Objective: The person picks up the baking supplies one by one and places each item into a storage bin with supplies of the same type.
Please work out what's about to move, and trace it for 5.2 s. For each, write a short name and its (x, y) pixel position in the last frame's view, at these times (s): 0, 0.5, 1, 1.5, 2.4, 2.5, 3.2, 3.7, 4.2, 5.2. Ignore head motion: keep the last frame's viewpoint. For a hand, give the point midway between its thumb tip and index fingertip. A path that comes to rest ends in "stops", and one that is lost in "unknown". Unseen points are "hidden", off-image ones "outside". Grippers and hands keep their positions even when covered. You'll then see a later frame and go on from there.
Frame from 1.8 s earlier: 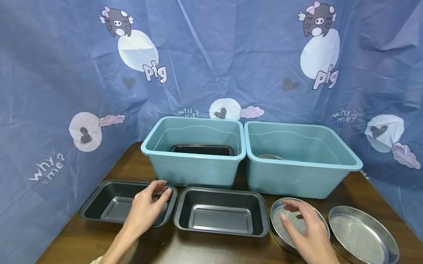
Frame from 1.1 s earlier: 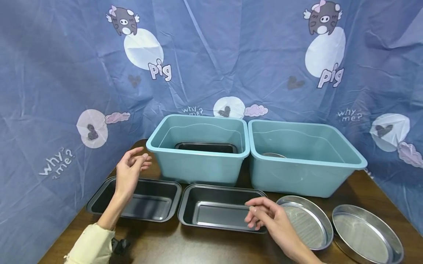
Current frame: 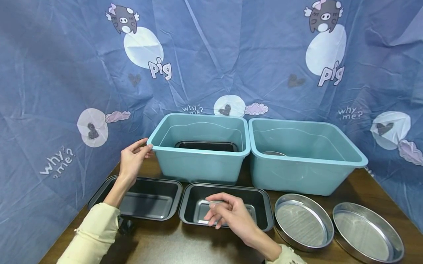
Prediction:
right hand: (205, 199) (187, 207) (178, 217) (178, 219) (177, 208) (176, 208) (171, 204) (173, 199) (171, 200) (167, 199)

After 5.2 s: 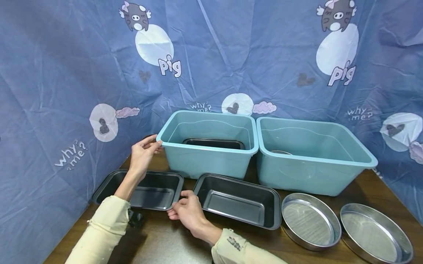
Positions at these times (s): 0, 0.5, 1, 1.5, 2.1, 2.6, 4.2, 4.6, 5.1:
black rectangular loaf pan: (138, 191) (138, 191) (141, 193) (151, 189) (155, 186) (164, 183) (192, 182) (196, 180) (201, 172)
right hand: (175, 195) (175, 194) (180, 192) (187, 188) (192, 185) (201, 183) (234, 185) (240, 185) (247, 179)

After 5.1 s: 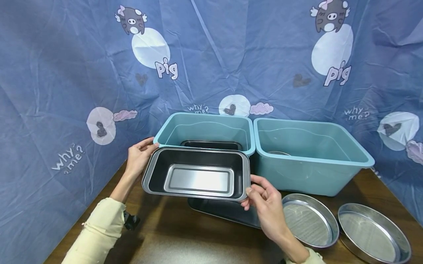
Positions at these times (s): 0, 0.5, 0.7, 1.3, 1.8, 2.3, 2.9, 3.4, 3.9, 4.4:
black rectangular loaf pan: (197, 174) (204, 159) (206, 154) (212, 141) (214, 135) (215, 131) (216, 129) (215, 131) (215, 132) (216, 135)
right hand: (243, 180) (249, 169) (249, 165) (251, 152) (251, 145) (250, 140) (248, 135) (245, 133) (243, 132) (240, 133)

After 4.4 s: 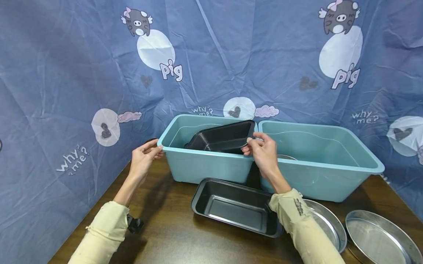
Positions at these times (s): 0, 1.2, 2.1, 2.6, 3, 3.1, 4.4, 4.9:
black rectangular loaf pan: (221, 138) (215, 147) stops
right hand: (245, 136) (248, 144) (256, 159) (261, 167) (265, 173) (266, 173) (282, 205) (281, 215)

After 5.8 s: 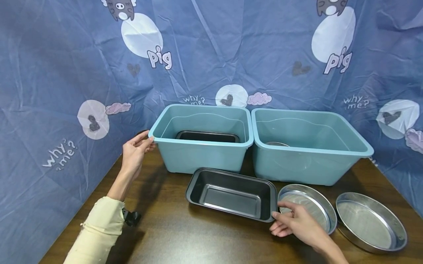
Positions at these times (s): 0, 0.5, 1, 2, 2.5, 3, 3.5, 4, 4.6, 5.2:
black rectangular loaf pan: (231, 195) (232, 195) (232, 194) (234, 193) (235, 193) (235, 190) (235, 188) (234, 185) (232, 178) (228, 161)
right hand: (268, 206) (268, 206) (269, 203) (274, 194) (274, 194) (276, 192) (278, 190) (277, 187) (277, 180) (276, 168)

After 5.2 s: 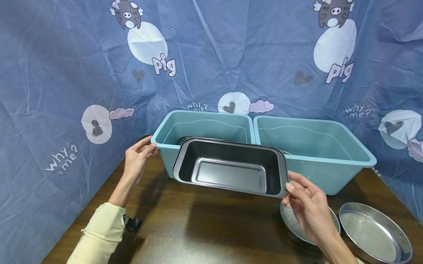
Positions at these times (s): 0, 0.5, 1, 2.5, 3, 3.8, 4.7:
black rectangular loaf pan: (231, 167) (229, 156) (230, 144) (222, 131) (220, 130) (218, 131) (217, 133)
right hand: (279, 175) (276, 164) (274, 152) (259, 136) (255, 134) (251, 132) (244, 131)

